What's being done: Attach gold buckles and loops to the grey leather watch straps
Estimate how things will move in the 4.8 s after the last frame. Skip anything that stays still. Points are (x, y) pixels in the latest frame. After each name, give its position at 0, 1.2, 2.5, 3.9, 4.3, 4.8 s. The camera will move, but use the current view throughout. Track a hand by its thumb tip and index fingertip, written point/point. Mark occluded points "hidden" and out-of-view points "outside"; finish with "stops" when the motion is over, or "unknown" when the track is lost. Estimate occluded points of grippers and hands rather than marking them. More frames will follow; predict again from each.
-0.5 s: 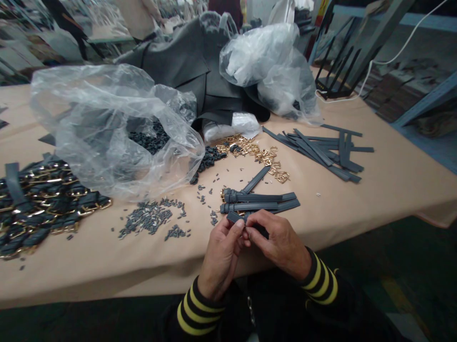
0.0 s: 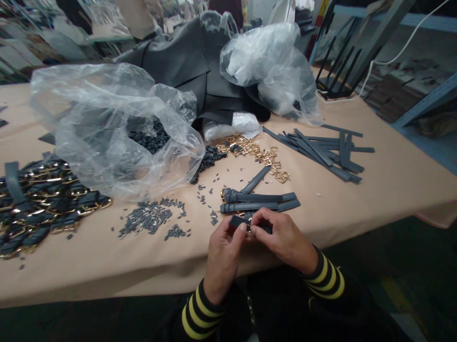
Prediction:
grey leather watch strap: (258, 227) (253, 229) (248, 231) (225, 200) (222, 206) (244, 217)
gold buckle: (248, 229) (251, 227) (232, 229) (200, 209) (203, 213) (224, 224)
small grey leather loop: hidden hidden hidden hidden (227, 206) (246, 218)
left hand: (247, 226)/(248, 224) (246, 232)/(255, 236) (241, 231)/(232, 235) (211, 205)/(213, 211) (214, 209)/(215, 213) (236, 223)/(237, 228)
right hand: (253, 228)/(252, 230) (251, 229)/(258, 221) (245, 233)/(249, 232) (209, 163)/(208, 162) (229, 203)/(221, 204) (244, 215)/(245, 216)

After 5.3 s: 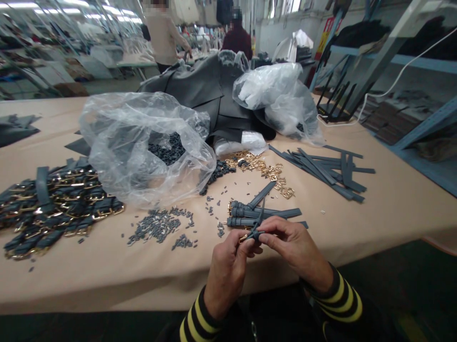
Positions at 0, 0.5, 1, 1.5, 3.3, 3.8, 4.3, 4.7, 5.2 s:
grey leather watch strap: (258, 223) (271, 220) (272, 253) (268, 253) hidden hidden hidden hidden hidden
gold buckle: (243, 237) (236, 244) (242, 253) hidden hidden hidden hidden hidden hidden
grey leather watch strap: hidden hidden hidden hidden hidden hidden hidden (293, 159) (281, 208)
small grey leather loop: (256, 235) (258, 239) (269, 253) (265, 253) hidden hidden hidden hidden hidden
left hand: (253, 240)/(257, 241) (253, 243)/(255, 241) (260, 250)/(260, 256) (261, 251)/(262, 261) unknown
right hand: (259, 237)/(256, 237) (266, 248)/(255, 238) (277, 259)/(285, 266) (268, 254)/(280, 264) (271, 207)/(272, 202) (281, 161)/(280, 162) (286, 162)/(288, 159) (287, 168)/(289, 172) (279, 209)/(279, 212)

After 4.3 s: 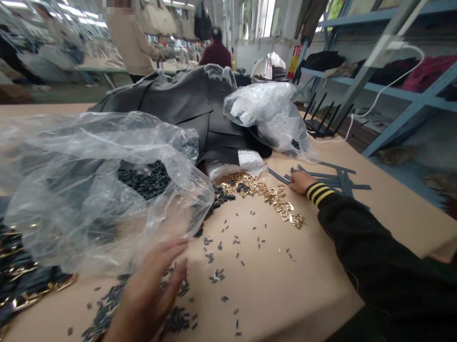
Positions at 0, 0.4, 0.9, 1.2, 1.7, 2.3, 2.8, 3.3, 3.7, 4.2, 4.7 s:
grey leather watch strap: hidden (306, 187) (305, 251) (308, 255) (313, 282) (288, 287) (294, 298) (303, 307) (299, 306) (296, 300) (297, 289)
left hand: (181, 265)/(188, 250) (266, 264)/(268, 258) (283, 273)/(284, 280) (288, 278)/(287, 284) (312, 320)/outside (264, 275)/(271, 292) (269, 272)/(268, 279) (272, 279)/(275, 284) (262, 268)/(259, 271) (257, 260)/(253, 265) (255, 248)/(257, 253)
right hand: (288, 183)/(289, 179) (301, 198)/(303, 201) (303, 254)/(301, 254) (308, 256)/(305, 260) (315, 246)/(304, 250) (292, 298)/(280, 277) (288, 297)/(284, 298) (285, 295)/(275, 293) (282, 289)/(269, 284) (274, 272)/(261, 275) (266, 259)/(269, 270)

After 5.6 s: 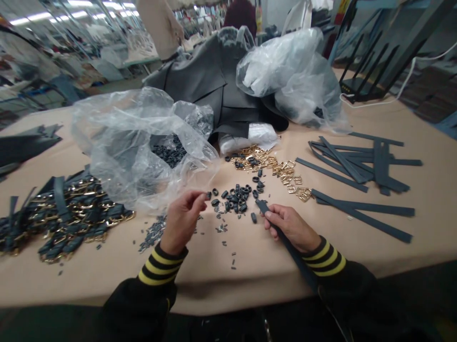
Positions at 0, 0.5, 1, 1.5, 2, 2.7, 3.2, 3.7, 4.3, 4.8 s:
grey leather watch strap: (287, 244) (288, 247) (264, 240) (269, 247) (272, 244) (290, 235) (320, 205) (324, 228) (301, 242) (289, 244)
gold buckle: hidden hidden hidden hidden hidden hidden hidden (290, 195) (274, 229) (264, 239)
small grey leather loop: hidden hidden (250, 233) (266, 246) (269, 241) hidden hidden hidden hidden hidden
left hand: (204, 196)/(207, 196) (237, 209)/(240, 207) (252, 232)/(254, 227) (266, 238)/(275, 235) (269, 242)/(262, 244) (275, 222)/(273, 233) (292, 177)/(291, 177) (289, 189)/(285, 190) (274, 233)/(272, 228) (262, 237)/(262, 235)
right hand: (264, 212)/(263, 218) (265, 213)/(263, 217) (262, 238)/(269, 254) (269, 243)/(273, 261) (273, 241)/(278, 254) (286, 235)/(285, 242) (314, 201)/(313, 206) (303, 213)/(303, 214) (280, 236)/(279, 241) (269, 243)/(271, 249)

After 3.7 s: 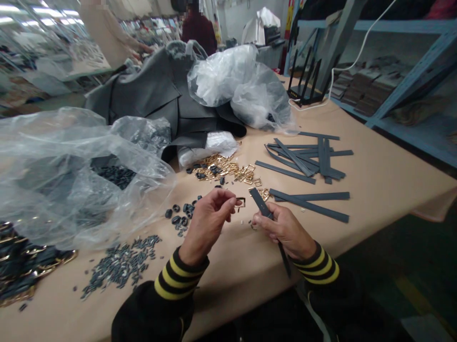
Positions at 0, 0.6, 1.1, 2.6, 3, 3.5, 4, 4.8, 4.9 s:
grey leather watch strap: (273, 229) (249, 249) (243, 252) (226, 256) (236, 257) (235, 256) (233, 257) (242, 267) (241, 267)
gold buckle: (240, 202) (224, 241) (219, 253) (223, 261) (221, 260) (228, 258) (228, 259) (224, 267) (218, 270)
left hand: (237, 198)/(236, 198) (224, 245)/(225, 240) (215, 252)/(217, 249) (219, 259)/(223, 259) (219, 252)/(222, 253) (221, 255)/(222, 255) (224, 253)/(222, 252) (226, 275)/(230, 262) (228, 278)/(226, 277)
right hand: (254, 218)/(256, 218) (228, 247)/(231, 252) (223, 256)/(228, 261) (228, 258)/(233, 255) (229, 258)/(225, 258) (233, 257)/(233, 260) (231, 263)/(231, 254) (229, 275)/(229, 270) (230, 274)/(230, 270)

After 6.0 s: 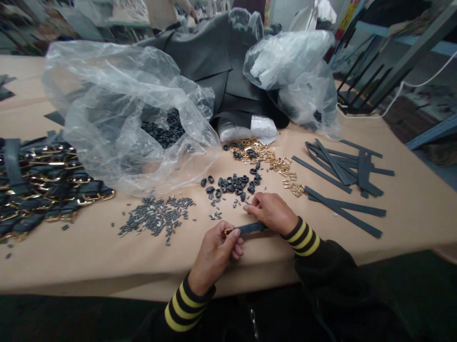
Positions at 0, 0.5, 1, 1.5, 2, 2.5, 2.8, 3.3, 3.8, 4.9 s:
grey leather watch strap: (256, 227) (253, 221) (263, 218) (270, 226) (270, 217) (267, 222) (275, 236) (274, 246) (274, 245) (229, 217)
gold buckle: (228, 232) (227, 230) (235, 234) (240, 236) (241, 239) (242, 242) (241, 246) (247, 248) (248, 248) hidden
small grey leather loop: (255, 211) (258, 214) (261, 218) (260, 232) (266, 233) (272, 234) (276, 235) (268, 247) (267, 245) (210, 214)
grey leather watch strap: (343, 212) (343, 212) (343, 212) (343, 212) (343, 212) (343, 212) (343, 212) (343, 212) (343, 212) (331, 198)
left hand: (243, 229)/(239, 236) (240, 227)/(238, 233) (248, 233)/(244, 238) (255, 236)/(252, 244) (254, 233)/(260, 237) (260, 243)/(258, 244) (257, 245)/(255, 253) (262, 248)/(260, 256) (264, 249)/(264, 257) (210, 212)/(203, 202)
right hand: (247, 205)/(253, 211) (259, 217)/(263, 220) (259, 235)/(262, 239) (262, 231)/(258, 229) (259, 236)/(256, 231) (265, 239)/(254, 241) (283, 237)/(279, 235) (277, 250)/(278, 261) (271, 250)/(276, 260) (333, 198)/(331, 200)

